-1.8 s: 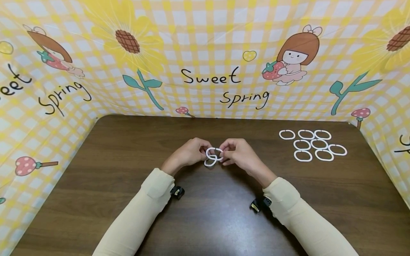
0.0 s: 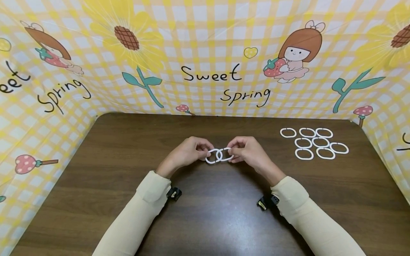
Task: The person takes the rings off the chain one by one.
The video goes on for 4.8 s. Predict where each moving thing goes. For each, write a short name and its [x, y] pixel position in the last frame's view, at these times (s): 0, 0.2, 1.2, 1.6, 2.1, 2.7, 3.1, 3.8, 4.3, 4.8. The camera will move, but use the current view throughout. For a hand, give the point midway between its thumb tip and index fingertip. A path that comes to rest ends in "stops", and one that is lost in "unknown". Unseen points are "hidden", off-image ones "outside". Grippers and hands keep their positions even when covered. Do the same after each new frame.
white plastic C-ring: [224, 154] [226, 155] [227, 153] [225, 152] [224, 152] [223, 153] [223, 154] [224, 154] [225, 154] [233, 153]
white plastic C-ring: [213, 156] [212, 157] [213, 154] [214, 151] [215, 149] [215, 149] stops
left hand: [205, 153] [205, 152] [202, 152] [203, 150] [203, 149] [204, 148] [205, 147] [205, 146] stops
right hand: [221, 150] [221, 150] [223, 150] [222, 150] [221, 150] [219, 151] [218, 152] [218, 152] [220, 151] [230, 148]

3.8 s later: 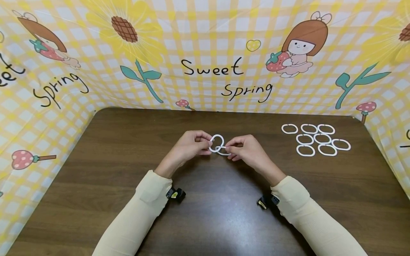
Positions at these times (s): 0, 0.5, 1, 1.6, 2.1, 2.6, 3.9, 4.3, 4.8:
white plastic C-ring: [224, 151] [225, 150] [234, 149] [270, 144] [300, 147] [319, 154] [323, 161] stops
left hand: [205, 142] [205, 141] [203, 141] [203, 141] [204, 141] [203, 142] [206, 143] [208, 144] [214, 145]
right hand: [218, 149] [220, 148] [231, 145] [266, 138] [296, 141] [315, 147] [317, 155] [318, 156] [322, 153]

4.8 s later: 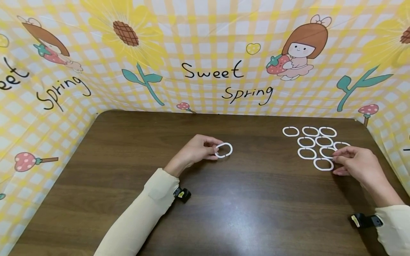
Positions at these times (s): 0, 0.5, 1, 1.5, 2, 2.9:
white plastic C-ring: [224, 150] [236, 151] [257, 149] [274, 146] [285, 143] [290, 142]
left hand: [215, 147] [226, 147] [246, 146] [261, 141] [272, 138] [277, 137]
right hand: [324, 156] [318, 152] [311, 151] [307, 152] stops

